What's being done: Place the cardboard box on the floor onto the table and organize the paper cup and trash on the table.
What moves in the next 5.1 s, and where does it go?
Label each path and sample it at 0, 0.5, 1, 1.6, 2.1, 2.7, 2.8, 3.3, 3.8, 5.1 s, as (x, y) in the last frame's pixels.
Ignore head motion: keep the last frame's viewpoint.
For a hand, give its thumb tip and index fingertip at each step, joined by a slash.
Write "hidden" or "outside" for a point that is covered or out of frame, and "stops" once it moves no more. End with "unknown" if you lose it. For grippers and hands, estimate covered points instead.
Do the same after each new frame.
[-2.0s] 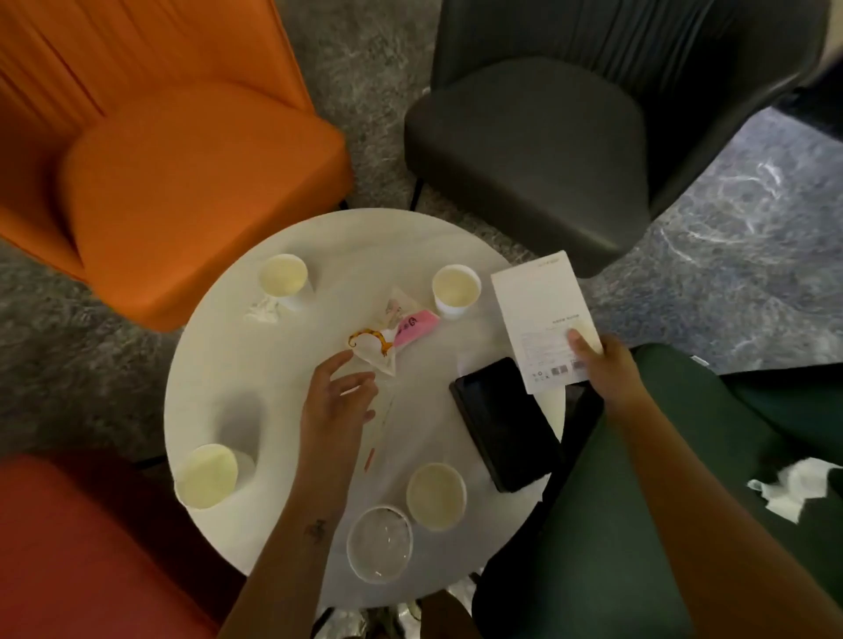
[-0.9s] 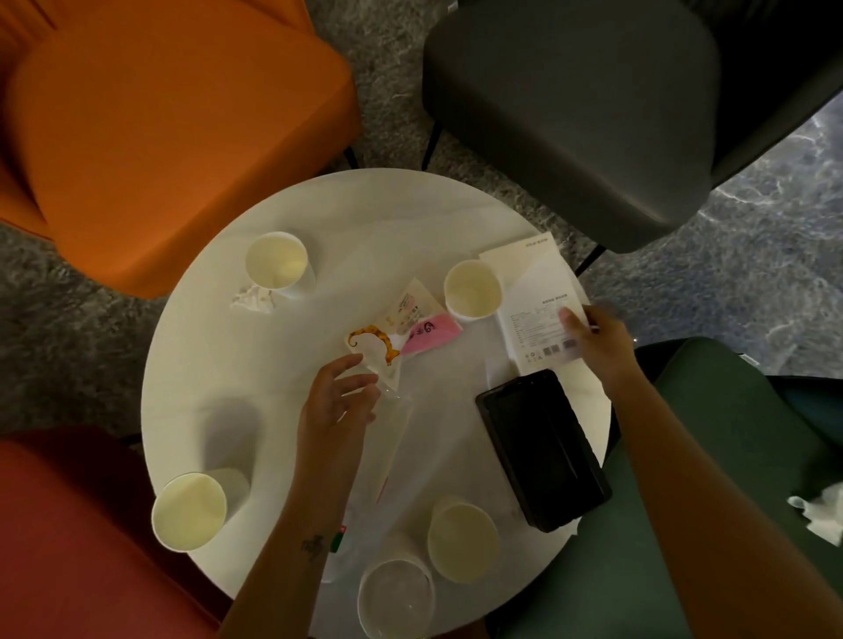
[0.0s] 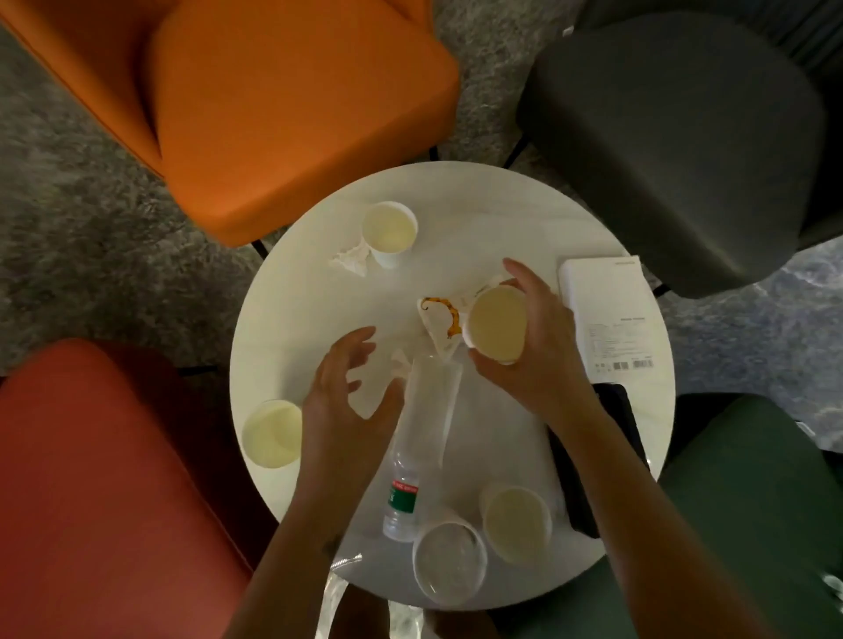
white paper cup: (498, 324) (345, 398) (349, 418) (357, 406) (332, 399) hidden hidden hidden hidden hidden
white paper cup: (275, 433) (275, 433) (286, 436) (262, 406) (318, 389) (302, 334) (304, 323) (294, 274) (321, 322) (341, 602)
white paper cup: (389, 232) (389, 232) (389, 232) (389, 232) (389, 232) (389, 232) (389, 233) (379, 265) (361, 321) hidden
left hand: (399, 378)/(377, 328) (305, 438)/(264, 387) (305, 439)/(259, 388) (297, 417)/(235, 363) (350, 414)/(293, 332) (332, 354)/(276, 293) (335, 340)/(278, 283) (331, 286)/(257, 236) (355, 340)/(294, 283) (396, 616)/(311, 539)
right hand: (458, 344)/(503, 256) (322, 430)/(334, 341) (334, 447)/(338, 369) (349, 434)/(363, 368) (308, 406)/(339, 330) (350, 256)/(408, 203) (349, 252)/(405, 195) (351, 288)/(387, 221) (317, 338)/(349, 274) (495, 556)/(515, 489)

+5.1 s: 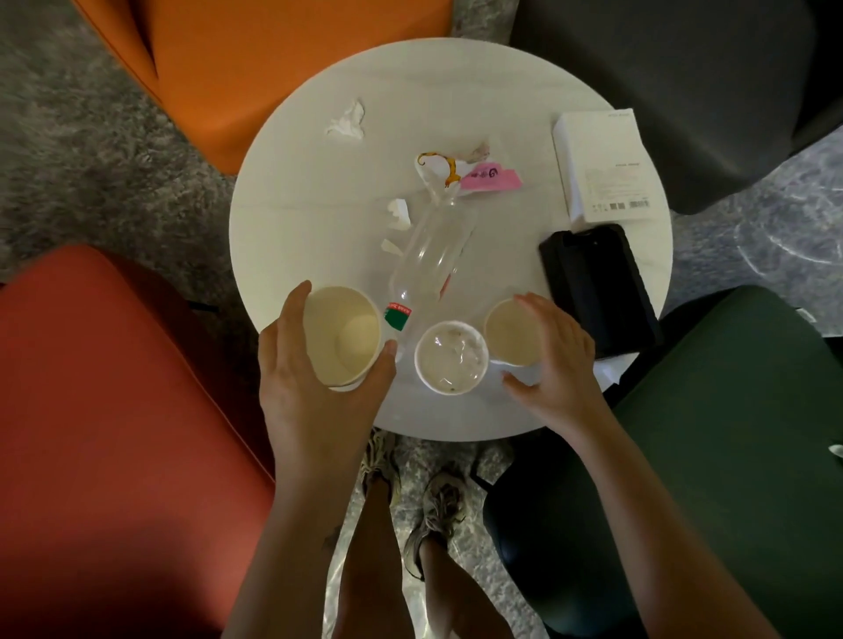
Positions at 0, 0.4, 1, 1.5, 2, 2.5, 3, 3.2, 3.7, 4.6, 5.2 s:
white paper cup: (342, 337) (364, 299) (327, 241) (291, 208) (288, 196) (288, 196) (288, 196) (288, 196) (288, 196) (323, 163) (363, 304)
white paper cup: (514, 332) (508, 286) (367, 247) hidden hidden hidden hidden hidden hidden hidden hidden
small white paper scrap: (399, 212) (399, 212) (399, 212) (399, 212) (399, 218) (385, 240) (385, 251) (381, 238) (379, 206) (374, 119) hidden
flat beige paper scrap: (391, 248) (391, 248) (391, 248) (391, 248) (391, 248) (391, 248) (391, 248) (379, 258) (285, 204) (324, 138) (449, 305)
left hand: (398, 346)/(311, 281) (428, 313)/(333, 233) (378, 255)/(298, 181) (328, 227)/(269, 164) (329, 206)/(256, 160) (301, 201)/(248, 190) (282, 216)/(242, 210) (283, 213)/(249, 205) (299, 218)/(244, 184) (355, 188)/(289, 135) (410, 331)/(328, 265)
right hand: (497, 375)/(515, 302) (482, 322)/(522, 240) (328, 284)/(352, 178) (378, 220)/(387, 159) (399, 213)/(399, 210) (377, 240)/(384, 237) (384, 242)/(384, 239) (378, 236)/(377, 231) (275, 189)/(288, 182) (326, 112)/(338, 114) (455, 283)/(467, 283)

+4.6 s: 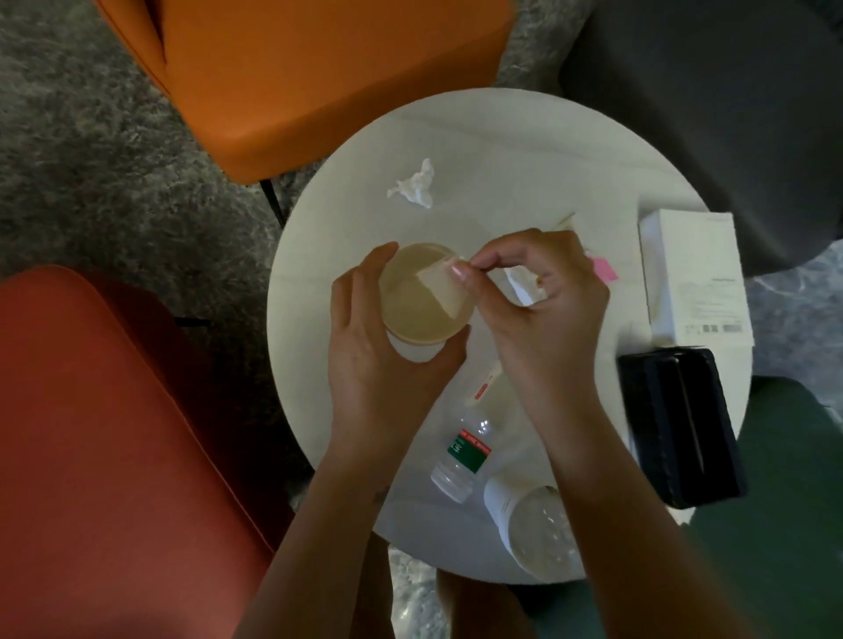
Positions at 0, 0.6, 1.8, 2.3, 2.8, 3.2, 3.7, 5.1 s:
white paper cup: (425, 294) (482, 513) (460, 574) (513, 605) hidden hidden hidden hidden
white cup with clear plastic inside: (536, 528) (536, 528) (537, 530) outside (485, 502) (357, 295) (368, 252) (388, 246)
small crumpled white tissue: (415, 187) (415, 187) (415, 187) (415, 187) (415, 187) (415, 187) (422, 219) (386, 240)
flat beige paper scrap: (444, 283) (589, 526) (532, 525) outside (488, 502) (352, 300) (365, 258) (397, 260)
pink and white snack wrapper: (590, 264) (590, 264) (590, 264) (590, 264) (590, 264) (590, 264) (590, 264) (553, 255)
left hand: (461, 328)/(387, 254) (534, 548)/(447, 466) (502, 605)/(429, 535) (593, 632)/(495, 521) (537, 511)/(447, 420) (393, 333)/(316, 238) (401, 293)/(346, 206) (416, 283)/(399, 230)
right hand: (454, 257)/(470, 260) (600, 500)/(616, 504) (506, 553)/(521, 483) outside/(661, 574) (437, 553)/(443, 415) (409, 229)/(427, 179) (428, 217)/(423, 233) (537, 251)/(538, 220)

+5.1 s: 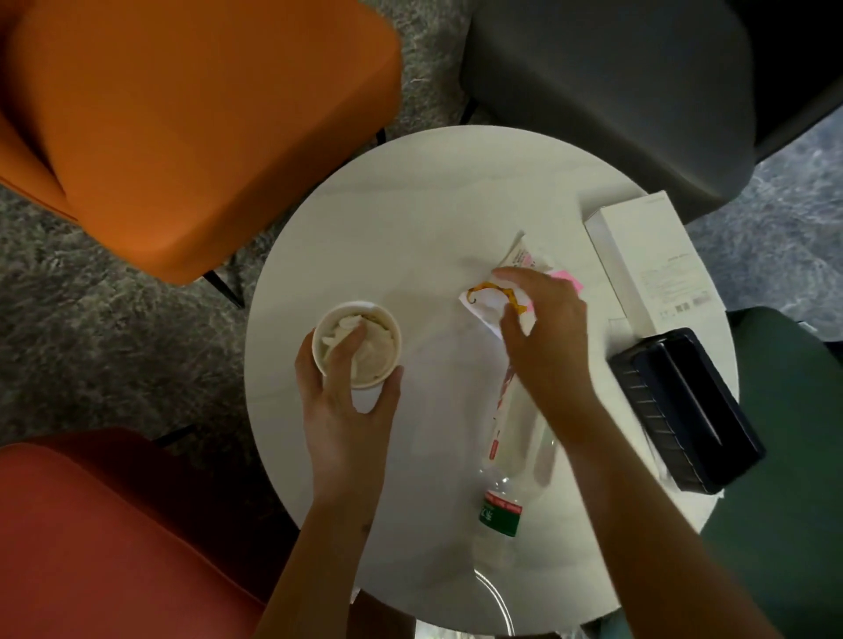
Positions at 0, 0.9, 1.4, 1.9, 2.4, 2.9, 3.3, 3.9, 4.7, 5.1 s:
white cup with clear plastic inside: (357, 345) (484, 360) (528, 376) (554, 392) (601, 389) (583, 398) (569, 407) (567, 411) (442, 491) (463, 556)
small crumpled white tissue: (353, 337) (480, 344) (526, 354) (546, 370) (591, 368) (571, 379) (556, 386) (552, 394) (429, 476) (449, 535)
flat beige paper scrap: (370, 356) (496, 368) (505, 380) (533, 404) (589, 395) (578, 413) (562, 421) (553, 426) (433, 512) (451, 584)
pink and white snack wrapper: (516, 285) (468, 284) (497, 291) (520, 305) (524, 304) (517, 320) (516, 326) (512, 331) (380, 402) (395, 430)
clear plastic water bottle: (518, 448) (518, 448) (518, 448) (518, 448) (518, 448) (518, 448) (518, 448) (518, 448) (518, 448) (572, 409)
left hand: (397, 370)/(363, 326) (534, 390)/(480, 331) (582, 423)/(481, 329) (616, 453)/(535, 332) (685, 429)/(545, 323) (645, 450)/(543, 348) (621, 439)/(540, 334) (607, 447)/(551, 349) (493, 491)/(401, 440) (534, 563)/(406, 491)
right hand: (503, 303)/(494, 271) (503, 324)/(489, 294) (519, 434)/(514, 339) (558, 433)/(546, 353) (567, 441)/(548, 326) (570, 447)/(541, 338) (569, 458)/(562, 370) (559, 462)/(536, 355) (527, 477)/(473, 445) (544, 446)/(570, 368)

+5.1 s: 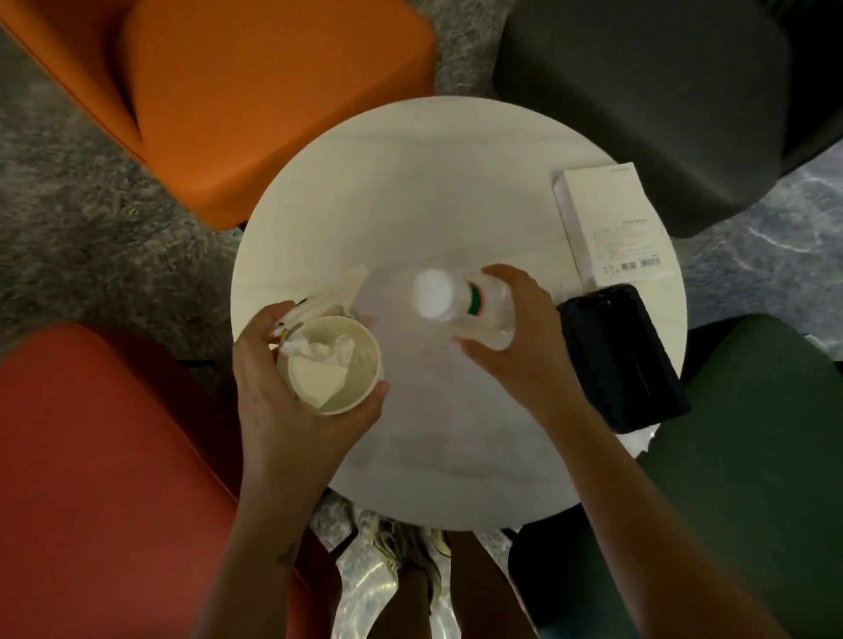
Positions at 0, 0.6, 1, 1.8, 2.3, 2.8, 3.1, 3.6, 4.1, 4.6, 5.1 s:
white cup with clear plastic inside: (331, 365) (429, 352) (443, 361) (425, 311) (423, 270) (433, 275) (417, 348) (415, 395) (408, 343) (421, 365) (619, 485)
small crumpled white tissue: (324, 349) (425, 336) (439, 345) (419, 295) (418, 257) (428, 262) (412, 335) (411, 380) (403, 327) (418, 351) (618, 464)
flat beige paper scrap: (316, 381) (415, 364) (429, 373) (411, 321) (412, 282) (420, 285) (403, 361) (400, 408) (392, 356) (406, 377) (604, 493)
pink and white snack wrapper: (323, 300) (429, 293) (445, 303) (425, 250) (420, 217) (431, 219) (417, 292) (416, 335) (408, 279) (424, 305) (641, 421)
clear plastic water bottle: (474, 306) (514, 288) (501, 296) stops
black plastic tray: (622, 357) (622, 357) (603, 353) (643, 292) (608, 205) stops
translucent white plastic bag: (637, 440) (637, 440) (637, 440) (637, 440) (637, 440) (637, 440) (637, 440) (607, 407) (640, 326) (591, 361) (777, 458)
left hand: (391, 389)/(294, 305) (474, 385)/(408, 290) (487, 399)/(428, 299) (469, 347)/(402, 249) (475, 302)/(397, 217) (483, 310)/(411, 219) (456, 381)/(396, 289) (461, 429)/(397, 335) (450, 378)/(386, 280) (461, 401)/(408, 305) (651, 546)/(638, 418)
right hand: (449, 338)/(479, 272) (473, 322)/(527, 257) (621, 341)/(654, 316) (707, 277)/(710, 259) (652, 191)/(658, 186) (675, 235)/(708, 227) (579, 379)/(610, 332) (589, 412)/(586, 412) (631, 310)/(641, 319) (554, 375)/(575, 360) (697, 449)/(709, 411)

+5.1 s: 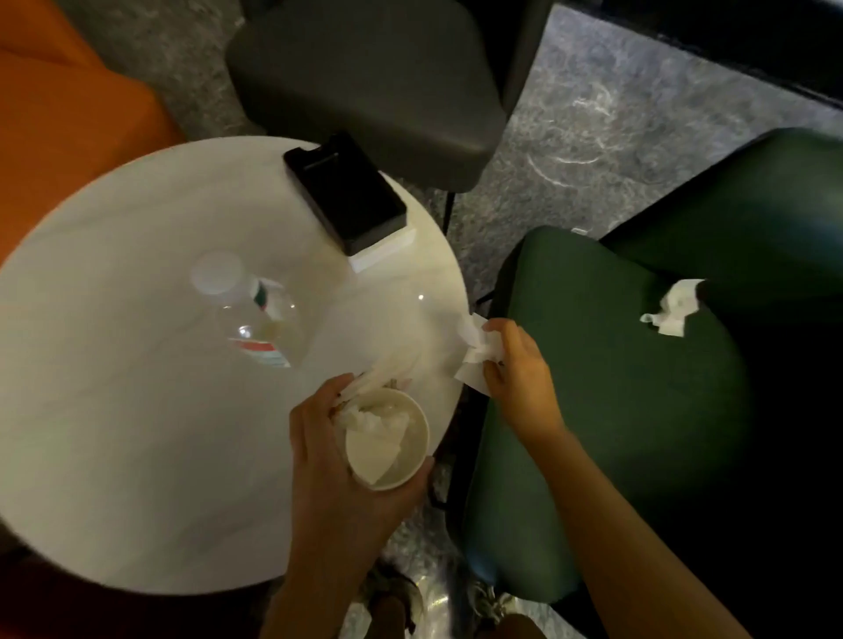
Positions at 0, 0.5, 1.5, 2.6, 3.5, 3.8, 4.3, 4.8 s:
white cup with clear plastic inside: (382, 439) (638, 377) (654, 344) (536, 370) outside (221, 145) (214, 140) (206, 131)
small crumpled white tissue: (375, 422) (638, 363) (651, 336) (528, 353) outside (211, 132) (204, 127) (196, 118)
flat beige paper scrap: (371, 453) (630, 386) (648, 349) (527, 384) outside (209, 156) (202, 150) (194, 140)
pink and white snack wrapper: (379, 375) (650, 327) (655, 315) (535, 305) outside (205, 90) (200, 86) (190, 80)
translucent white plastic bag: (477, 352) (679, 349) (643, 328) (546, 272) (355, 125) (351, 184) (362, 210) (350, 212)
large crumpled white tissue: (674, 307) (674, 307) (663, 307) (567, 251) (367, 103) (353, 163) (362, 190) (351, 188)
left hand: (441, 471)/(360, 377) (660, 411)/(637, 326) (672, 369)/(649, 312) (575, 403)/(529, 306) (264, 26)/outside (281, 174)/(170, 83) (271, 164)/(169, 90) (262, 139)/(164, 95)
right hand: (491, 364)/(484, 330) (680, 358)/(700, 328) (648, 331)/(663, 316) (551, 281)/(552, 273) (351, 108)/(363, 113) (351, 191)/(366, 184) (354, 213)/(384, 207) (346, 219)/(382, 201)

